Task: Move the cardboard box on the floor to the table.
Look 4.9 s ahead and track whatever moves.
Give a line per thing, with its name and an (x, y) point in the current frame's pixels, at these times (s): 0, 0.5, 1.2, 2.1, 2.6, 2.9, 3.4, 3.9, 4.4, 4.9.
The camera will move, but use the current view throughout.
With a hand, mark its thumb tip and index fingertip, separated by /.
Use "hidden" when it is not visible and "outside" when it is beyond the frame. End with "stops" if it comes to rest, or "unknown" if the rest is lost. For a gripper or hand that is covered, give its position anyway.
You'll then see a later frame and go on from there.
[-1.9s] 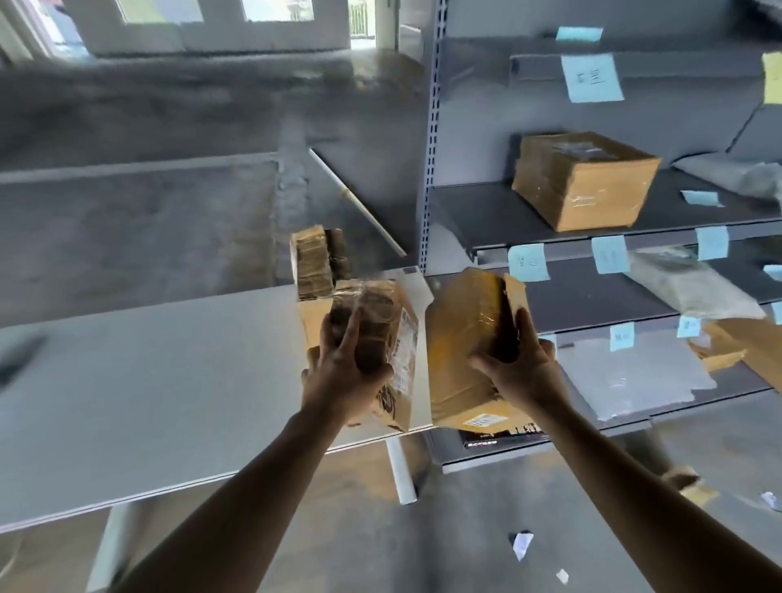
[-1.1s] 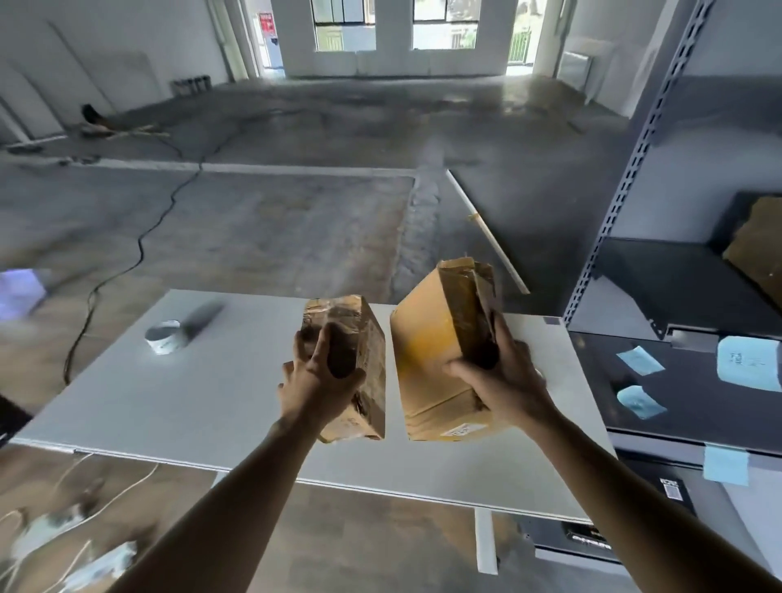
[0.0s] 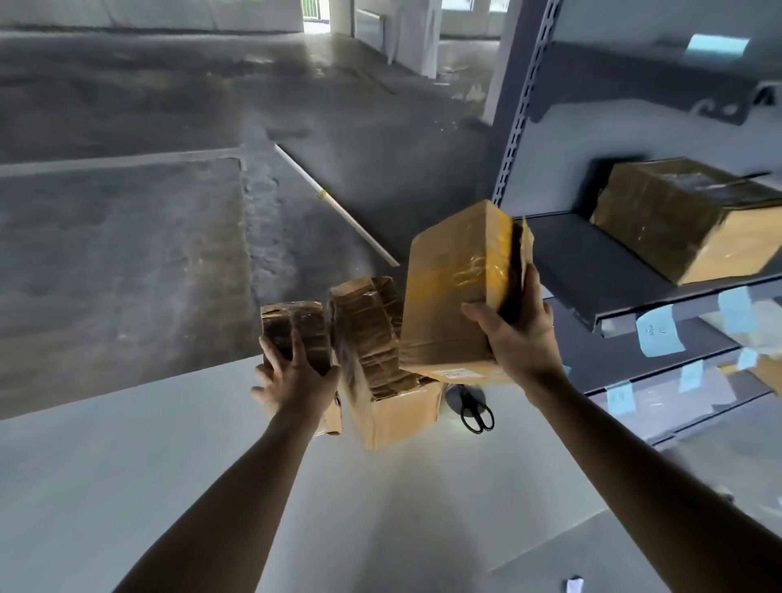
small cardboard box with brown tape: (301, 355) (305, 391) (310, 396) (310, 396) (310, 396) (310, 396) (310, 396) (310, 396) hidden hidden
cardboard box with yellow tape: (464, 296) (449, 283) (271, 295) (219, 390) (244, 389) (238, 395) (238, 395) (238, 395) hidden hidden
left hand: (339, 363)/(295, 326) (333, 361)/(292, 341) (216, 348)/(207, 315) (193, 405)/(190, 380) (213, 404)/(208, 385) (188, 383)/(182, 375) (291, 361)/(293, 376) (715, 496)/(685, 524) outside outside
right hand: (469, 302)/(525, 254) (453, 288)/(507, 241) (247, 314)/(313, 242) (211, 375)/(226, 353) (224, 362)/(239, 341) (268, 342)/(272, 337) (422, 342)/(423, 382) outside outside outside

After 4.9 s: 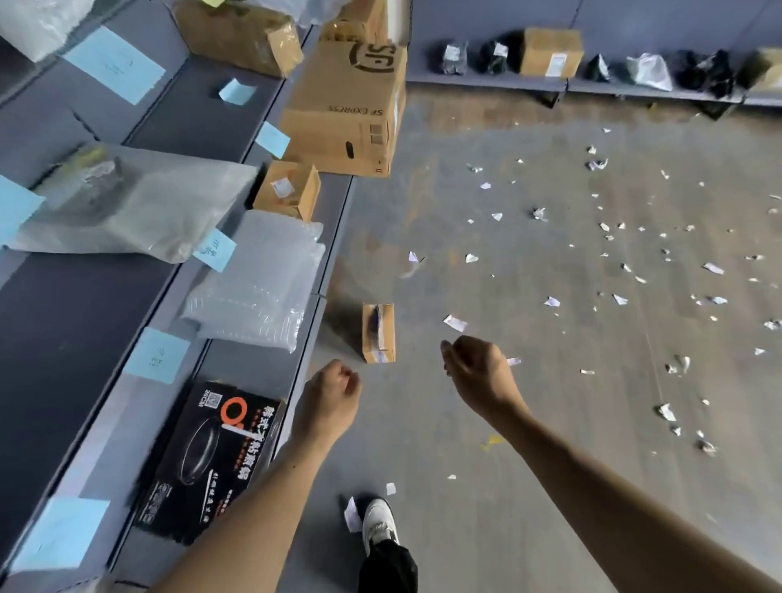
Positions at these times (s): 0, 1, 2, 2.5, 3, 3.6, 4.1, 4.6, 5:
cardboard box with blue-printed tape and white label: (379, 333) (377, 325) (355, 266) (337, 219) (295, 242) (101, 549) hidden hidden hidden
left hand: (353, 375)/(349, 381) (351, 349)/(345, 346) (339, 272)/(342, 282) (303, 242)/(322, 240) (222, 276)/(315, 285) unknown
right hand: (443, 343)/(458, 374) (354, 339)/(380, 310) (360, 265)/(373, 237) (385, 174)/(371, 181) (349, 88)/(333, 105) (209, 317)/(195, 362) unknown

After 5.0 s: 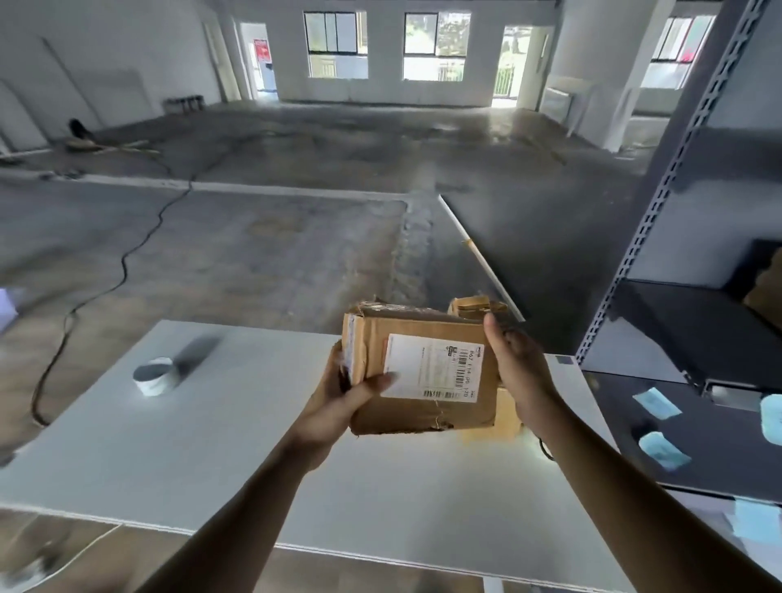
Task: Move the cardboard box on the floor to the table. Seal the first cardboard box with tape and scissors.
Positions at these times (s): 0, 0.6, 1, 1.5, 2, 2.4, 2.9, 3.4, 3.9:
cardboard box with blue-printed tape and white label: (422, 370) (345, 308) (313, 302) (278, 334) (284, 349) (287, 354) (293, 357) stops
left hand: (394, 376)/(378, 337) (311, 304)/(311, 292) (281, 300)/(282, 288) (254, 348)/(243, 321) (255, 368)/(250, 337) (261, 346)/(264, 342) (272, 345)/(272, 334) (308, 320)/(309, 323) (418, 368)/(417, 356)
right hand: (488, 313)/(477, 344) (390, 260)/(389, 279) (355, 268)/(353, 276) (306, 306)/(322, 309) (314, 334)/(330, 329) (290, 337)/(315, 324) (302, 343)/(313, 340) (377, 339)/(370, 351) (481, 364)/(495, 356)

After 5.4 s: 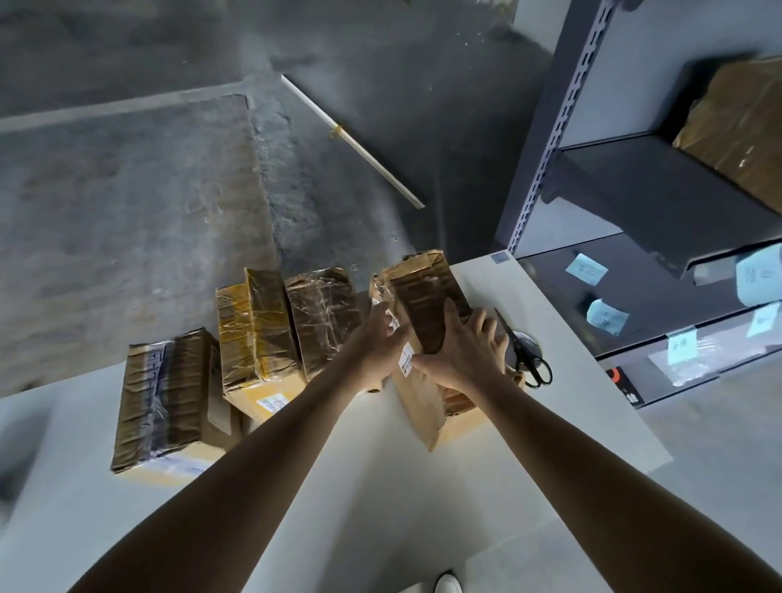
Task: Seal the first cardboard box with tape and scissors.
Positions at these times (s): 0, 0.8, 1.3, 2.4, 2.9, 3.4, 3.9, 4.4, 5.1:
long worn cardboard box: (434, 348) (434, 442) (397, 473) (386, 470) (385, 470) (386, 469) (402, 474) (392, 464) (392, 464)
black scissors: (527, 355) (527, 355) (527, 355) (527, 355) (527, 355) (527, 355) (527, 355) (518, 347) (515, 342)
left hand: (411, 321)/(400, 303) (465, 464)/(442, 411) (397, 522)/(394, 418) (367, 462)/(387, 425) (357, 440)/(371, 408) (370, 455)/(383, 399) (455, 475)/(446, 366) (546, 360)/(516, 334) (497, 353)/(497, 346)
right hand: (410, 354)/(450, 296) (462, 440)/(479, 419) (405, 506)/(426, 500) (475, 402)/(481, 418) (492, 424)/(473, 401) (467, 397)/(467, 403) (507, 383)/(502, 373) (529, 372)/(535, 352) (507, 363)/(522, 339)

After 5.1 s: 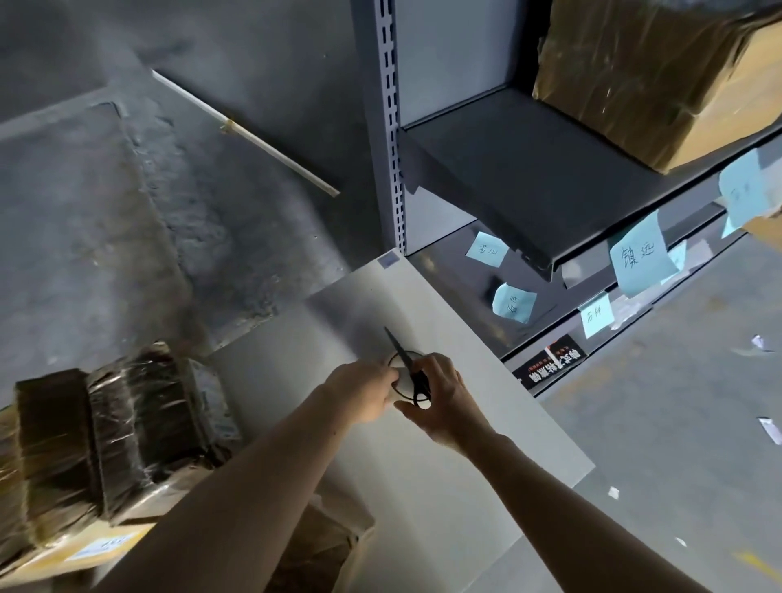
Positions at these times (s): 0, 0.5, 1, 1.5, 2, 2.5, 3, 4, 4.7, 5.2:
black scissors: (412, 369) (433, 383) (426, 465) (413, 497) (433, 541) stops
roll of clear tape: (407, 375) (389, 382) (367, 397) (369, 389) (294, 437) (179, 546) outside (273, 556) (236, 591) outside
left hand: (385, 396)/(388, 383) (367, 402)/(369, 385) (338, 435)/(343, 404) (342, 434)/(345, 396) (258, 510)/(266, 447) outside/(96, 579) outside outside (5, 483)/(8, 484) (141, 489)/(140, 477)
right hand: (398, 406)/(412, 370) (417, 411)/(430, 382) (407, 528)/(422, 484) (399, 497)/(422, 447) (254, 534)/(265, 499) outside/(106, 573) outside (187, 575)/(253, 585) (131, 555)/outside (192, 546)/outside

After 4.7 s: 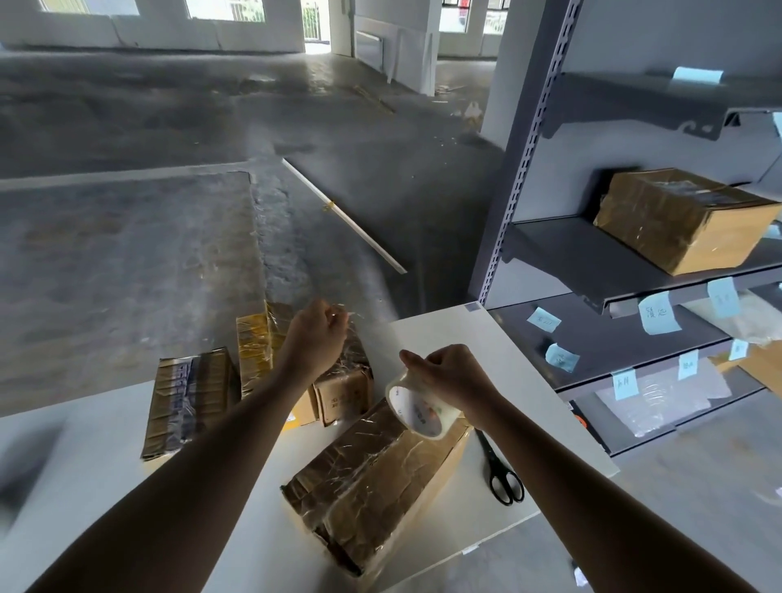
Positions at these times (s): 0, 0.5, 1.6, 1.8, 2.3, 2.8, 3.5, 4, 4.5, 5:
roll of clear tape: (422, 406) (428, 428) (425, 432) (426, 432) (424, 430) (426, 423) (449, 441) (489, 473) (483, 475) (484, 479)
left hand: (344, 311)/(336, 315) (358, 358)/(352, 356) (375, 418)/(360, 414) (370, 397)/(371, 390) (438, 482)/(382, 393) (443, 481)/(381, 390) (439, 474)/(389, 396) (438, 477)/(395, 397) (436, 476)/(407, 399) (438, 474)/(422, 404)
right hand: (402, 352)/(419, 388) (404, 376)/(431, 403) (397, 387)/(425, 405) (398, 388)/(427, 405) (399, 382)/(419, 409) (412, 377)/(430, 414) (420, 393)/(452, 418) (454, 418)/(493, 443) (449, 423)/(477, 451) (451, 432)/(478, 454)

